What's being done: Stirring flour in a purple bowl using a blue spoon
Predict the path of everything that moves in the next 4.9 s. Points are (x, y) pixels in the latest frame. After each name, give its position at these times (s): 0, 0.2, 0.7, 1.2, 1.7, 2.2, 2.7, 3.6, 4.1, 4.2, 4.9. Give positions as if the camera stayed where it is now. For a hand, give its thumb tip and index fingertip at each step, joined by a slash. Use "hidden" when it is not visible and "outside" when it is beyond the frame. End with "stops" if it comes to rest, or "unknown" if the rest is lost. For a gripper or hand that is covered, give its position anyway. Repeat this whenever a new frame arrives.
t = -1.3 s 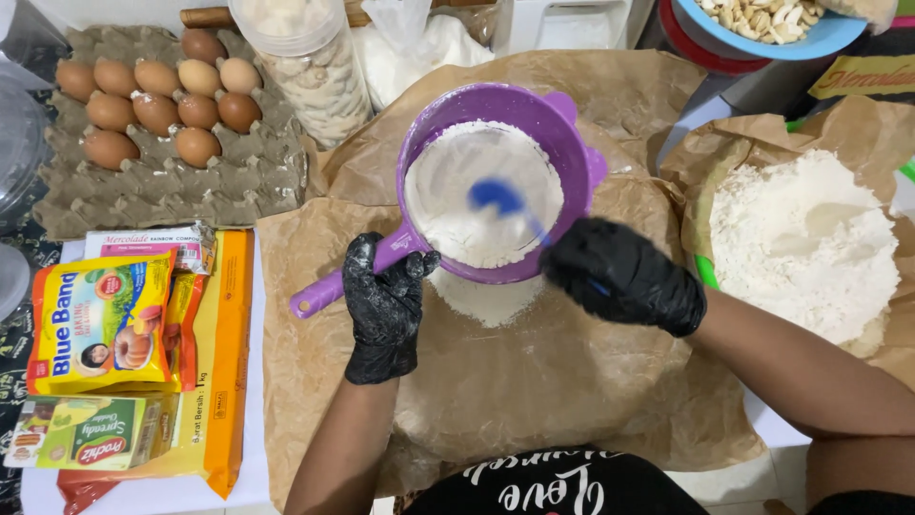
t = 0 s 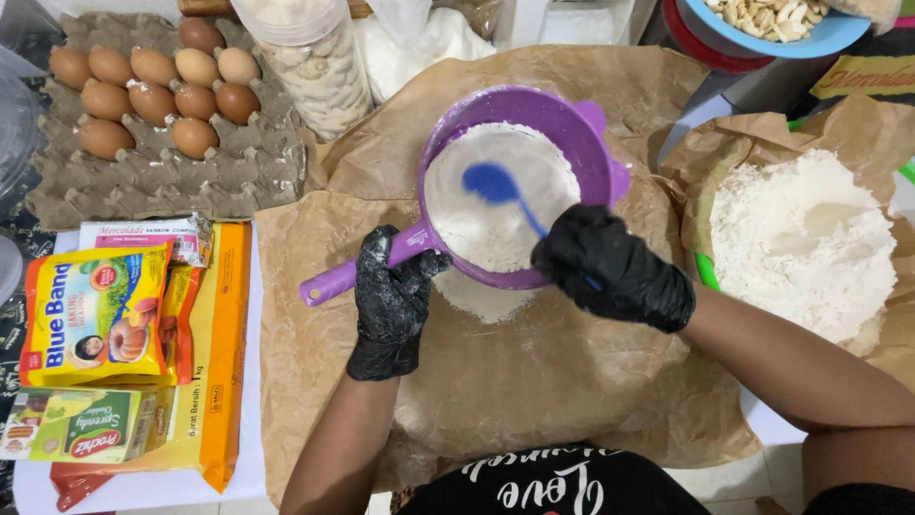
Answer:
purple sieve with handle: (509, 186) (501, 178) (500, 183) (501, 179) (495, 182) (492, 177) (489, 176) (508, 189) (506, 186) (504, 183) (529, 197)
blue plastic spoon: (520, 205) (514, 238) (539, 169) (527, 197) (521, 225) (523, 232) (567, 185) (552, 179) (550, 164) (562, 153) (540, 162)
right hand: (545, 267)/(534, 243) (545, 266)/(537, 264) (575, 244)/(557, 232) (555, 269)/(540, 253) (564, 277)/(543, 254) (582, 293)/(550, 265) (565, 253)/(562, 236) (563, 243)/(558, 225) (558, 231)/(552, 205) (560, 227)/(554, 195) (547, 244)/(537, 220)

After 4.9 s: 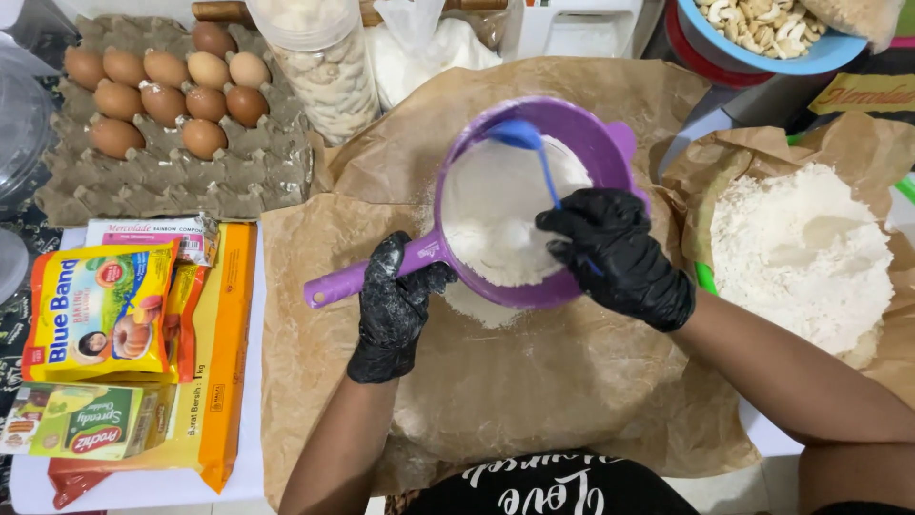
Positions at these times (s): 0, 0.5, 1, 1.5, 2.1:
purple sieve with handle: (532, 202) (525, 196) (542, 222) (509, 190) (485, 171)
blue plastic spoon: (545, 167) (530, 242) (534, 204) (546, 179) (547, 185)
left hand: (395, 243)/(400, 236) (388, 235)/(391, 232) (403, 242)/(410, 239) (374, 233)/(380, 237) (352, 239)/(363, 243)
right hand: (550, 248)/(541, 224) (583, 265)/(570, 266) (550, 276)/(547, 227) (590, 277)/(567, 244) (568, 266)/(559, 246)

